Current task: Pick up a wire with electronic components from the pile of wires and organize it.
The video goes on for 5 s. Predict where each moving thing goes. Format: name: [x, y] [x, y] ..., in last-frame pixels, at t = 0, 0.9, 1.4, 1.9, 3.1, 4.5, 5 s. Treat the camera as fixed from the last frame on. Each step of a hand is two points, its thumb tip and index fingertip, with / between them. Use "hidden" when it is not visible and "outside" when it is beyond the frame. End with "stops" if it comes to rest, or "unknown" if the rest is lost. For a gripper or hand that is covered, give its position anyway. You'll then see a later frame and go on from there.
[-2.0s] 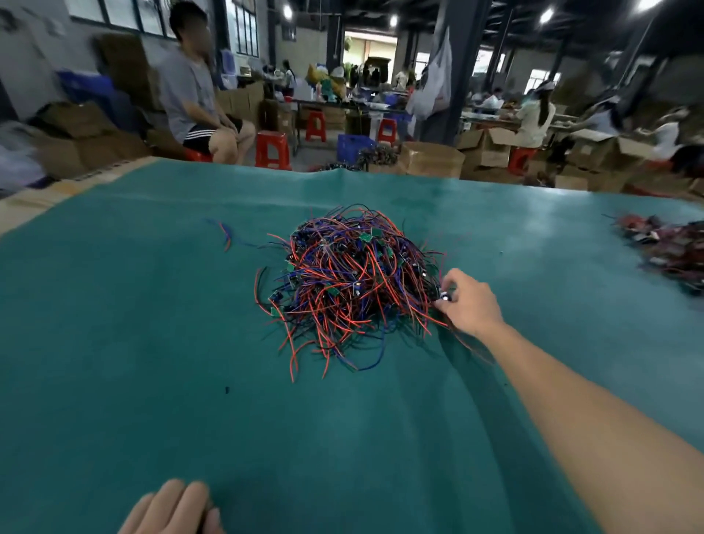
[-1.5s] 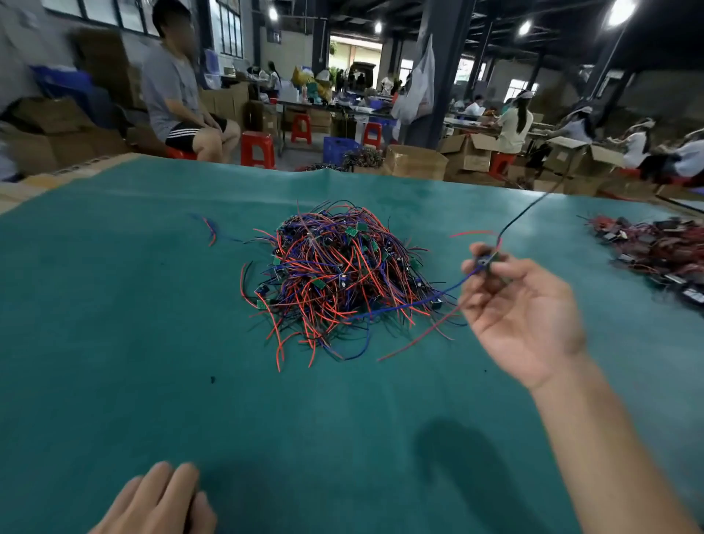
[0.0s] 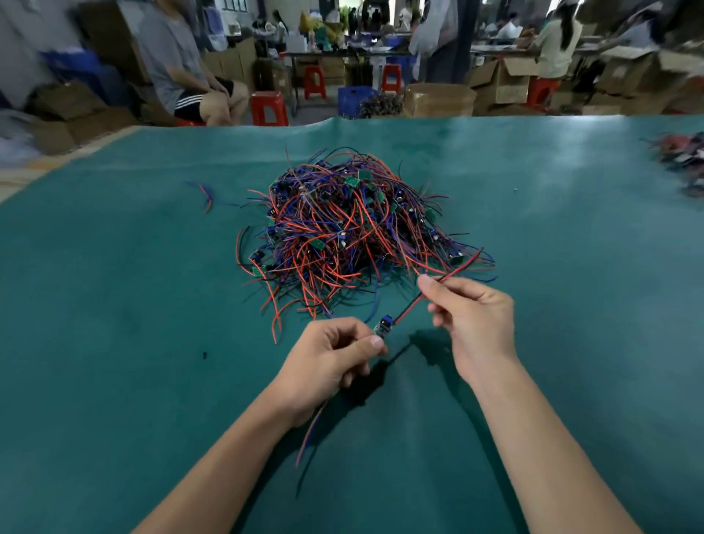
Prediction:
small circuit board with wires: [384, 326] [425, 291] [282, 272] [157, 357] stops
small circuit board with wires: hidden hidden hidden hidden [439, 235] [373, 291] [371, 294]
left hand: [382, 339]/[380, 355] [383, 347]/[392, 361] [372, 364]/[382, 350] [336, 334]/[352, 328] [354, 294]/[351, 268] [367, 297]/[369, 293] [368, 290]/[368, 281]
right hand: [415, 283]/[427, 291] [426, 279]/[427, 277] [263, 249]/[266, 268] [374, 254]/[364, 251] [438, 229]/[448, 221] [424, 261]/[430, 263] [372, 272]/[368, 297]

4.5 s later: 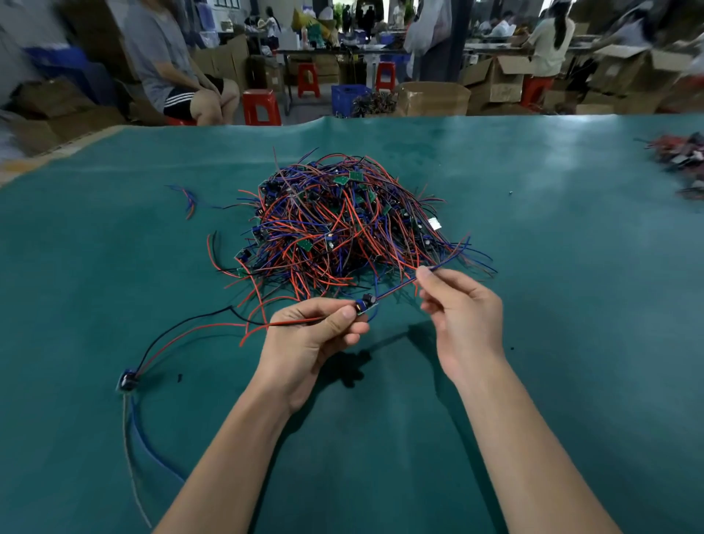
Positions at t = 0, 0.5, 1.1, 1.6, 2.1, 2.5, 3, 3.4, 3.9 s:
small circuit board with wires: [363, 304] [360, 307] [370, 297] [431, 223] [145, 385] stops
small circuit board with wires: [329, 240] [329, 240] [329, 240] [329, 240] [328, 239] [327, 239] [390, 198] [385, 293] [342, 296]
left hand: [354, 314]/[357, 310] [355, 308]/[356, 297] [340, 307]/[340, 300] [342, 309]/[342, 304] [322, 316]/[327, 302] [336, 312]/[341, 307] [337, 314]/[343, 308] [364, 312]/[377, 291] [345, 300]/[356, 296]
right hand: [416, 273]/[423, 275] [360, 286]/[357, 312] [368, 285]/[365, 288] [433, 208]/[424, 210] [248, 256]/[246, 257] [327, 257]/[326, 226] [384, 208]/[386, 185] [387, 302]/[377, 276] [386, 302]/[380, 281]

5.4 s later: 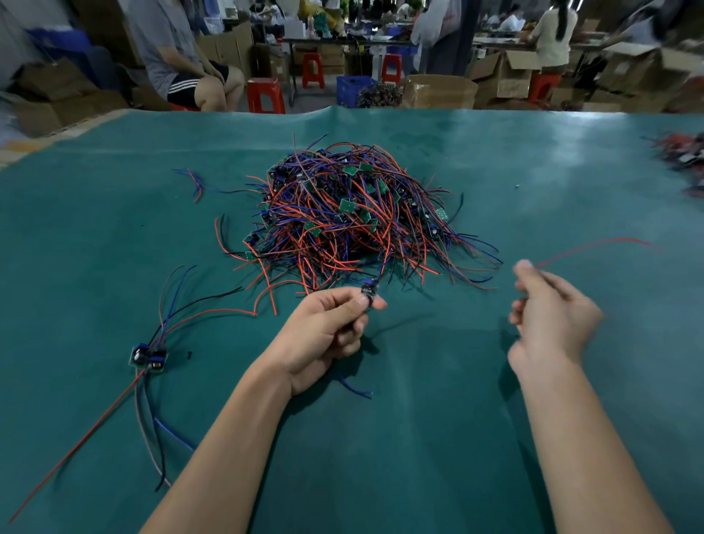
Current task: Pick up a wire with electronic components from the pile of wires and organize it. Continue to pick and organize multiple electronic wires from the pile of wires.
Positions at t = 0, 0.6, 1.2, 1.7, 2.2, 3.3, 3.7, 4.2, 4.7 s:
small circuit board with wires: [368, 291] [406, 287] [582, 261] [576, 301] stops
single red wire: [588, 246] [441, 267] [417, 288] [410, 310] [403, 368] stops
small circuit board with wires: hidden hidden [437, 214] [437, 214] [440, 215] [392, 288] [383, 290] [389, 296] [381, 277]
left hand: [370, 300]/[384, 309] [389, 313]/[393, 328] [381, 313]/[391, 312] [361, 303]/[371, 301] [357, 304]/[367, 299] [378, 313]/[389, 299] [377, 303]/[386, 313] [378, 306]/[385, 318] [373, 300]/[383, 309]
right hand: [518, 264]/[521, 276] [397, 292]/[396, 296] [572, 242]/[573, 263] [405, 279]/[433, 304] [444, 232]/[429, 217] [375, 304]/[377, 286] [387, 277]/[372, 282] [489, 246]/[487, 256] [377, 283]/[376, 281]

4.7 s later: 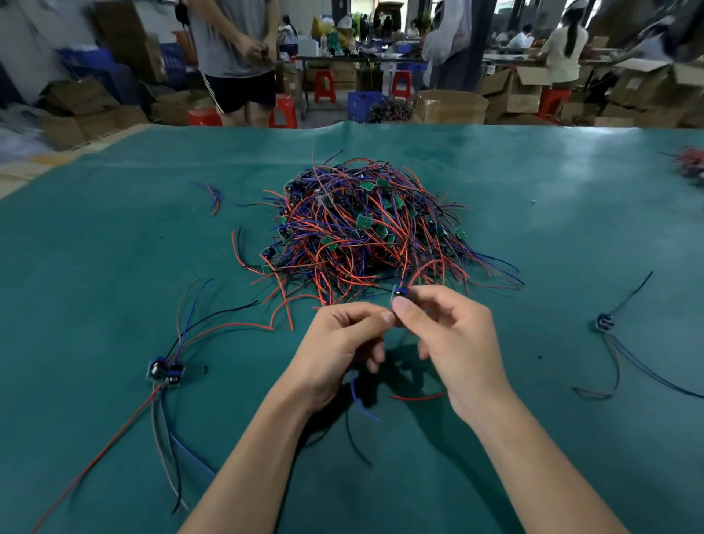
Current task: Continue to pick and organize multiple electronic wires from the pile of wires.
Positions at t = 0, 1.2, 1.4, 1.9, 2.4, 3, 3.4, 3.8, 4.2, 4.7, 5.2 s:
small circuit board with wires: [400, 294] [165, 337] stops
small circuit board with wires: hidden hidden [360, 222] [398, 251] [383, 319] [387, 312] [399, 321] [386, 302] [394, 311] [566, 296] [607, 355]
single blue wire: hidden hidden hidden hidden hidden hidden hidden hidden hidden [399, 404] [397, 369]
left hand: [393, 318]/[403, 327] [374, 329]/[386, 320] [389, 327]/[401, 327] [373, 297]/[398, 311] [382, 315]/[391, 298] [397, 332]/[400, 317] [406, 344]/[397, 322] [394, 325]/[388, 304] [403, 336]/[384, 314] [395, 322]/[390, 313] [397, 324]/[401, 304]
right hand: [396, 301]/[396, 298] [298, 235]/[290, 222] [365, 231]/[361, 213] [405, 268]/[402, 234] [395, 314]/[389, 299] [391, 313]/[413, 283] [427, 288]/[430, 281] [510, 279]/[505, 293] [385, 312]/[387, 319] [554, 289]/[555, 300] [619, 328]/[631, 324]

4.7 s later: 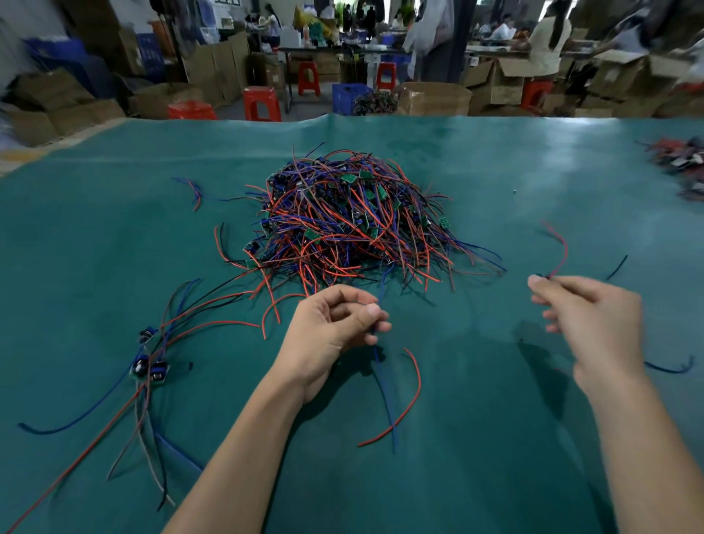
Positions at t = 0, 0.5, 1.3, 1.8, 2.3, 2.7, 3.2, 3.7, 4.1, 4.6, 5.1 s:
small circuit board with wires: [543, 281] [582, 336] stops
single blue wire: [384, 391] [377, 358] [375, 382] stops
small circuit board with wires: hidden hidden [379, 204] [382, 351] [370, 361] [352, 366] [389, 310] [399, 309] [400, 310] [438, 266] [561, 286]
left hand: [379, 311]/[375, 303] [381, 313]/[385, 293] [372, 309]/[379, 300] [378, 309]/[385, 305] [375, 304]/[388, 308] [369, 304]/[377, 306] [383, 304]/[395, 333] [389, 316]/[395, 332] [388, 313]/[397, 330] [386, 318]/[399, 328] [380, 320]/[385, 288]
right hand: [533, 275]/[534, 285] [594, 310]/[606, 307] [390, 198]/[400, 217] [370, 337]/[385, 335] [364, 339]/[374, 357] [350, 337]/[349, 344] [387, 304]/[384, 299] [411, 285]/[418, 290] [528, 266]/[532, 274] [430, 276]/[433, 273] [544, 276]/[532, 259]

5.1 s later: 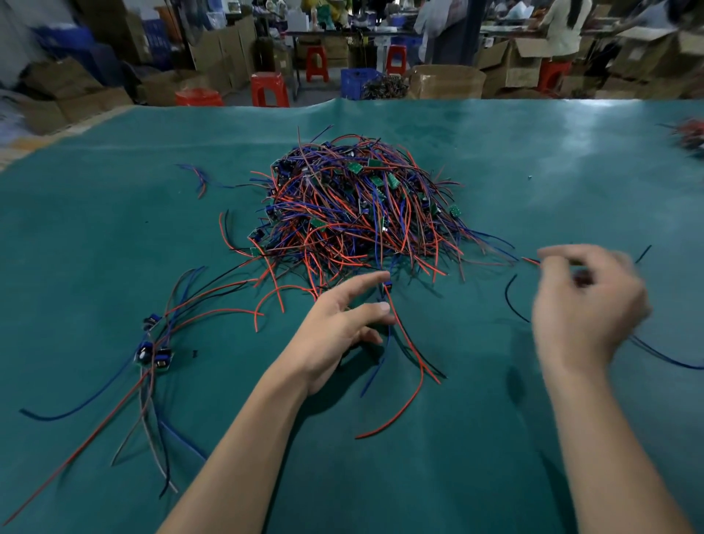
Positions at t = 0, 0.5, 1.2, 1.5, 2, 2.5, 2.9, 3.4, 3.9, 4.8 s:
small circuit board with wires: [579, 275] [570, 323] stops
small circuit board with wires: [386, 283] [369, 282] [404, 300] [412, 306] [395, 290] [557, 212] [180, 232] [161, 331] stops
small circuit board with wires: hidden hidden hidden hidden hidden hidden hidden [388, 231] [428, 224] [390, 289]
left hand: [385, 309]/[392, 277] [380, 289]/[387, 284] [392, 299]/[402, 325] [399, 303]/[404, 334] [390, 299]/[402, 316] [393, 325]/[408, 344] [381, 319]/[398, 314] [386, 314]/[401, 314] [385, 315]/[399, 314] [382, 289]/[400, 297]
right hand: [560, 264]/[548, 246] [371, 317]/[365, 305] [405, 285]/[394, 290] [472, 251]/[474, 259] [404, 278]/[401, 295] [553, 203]/[548, 216] [153, 236]/[184, 261] [373, 242]/[378, 231] [416, 226]/[428, 219] [392, 293]/[393, 282]

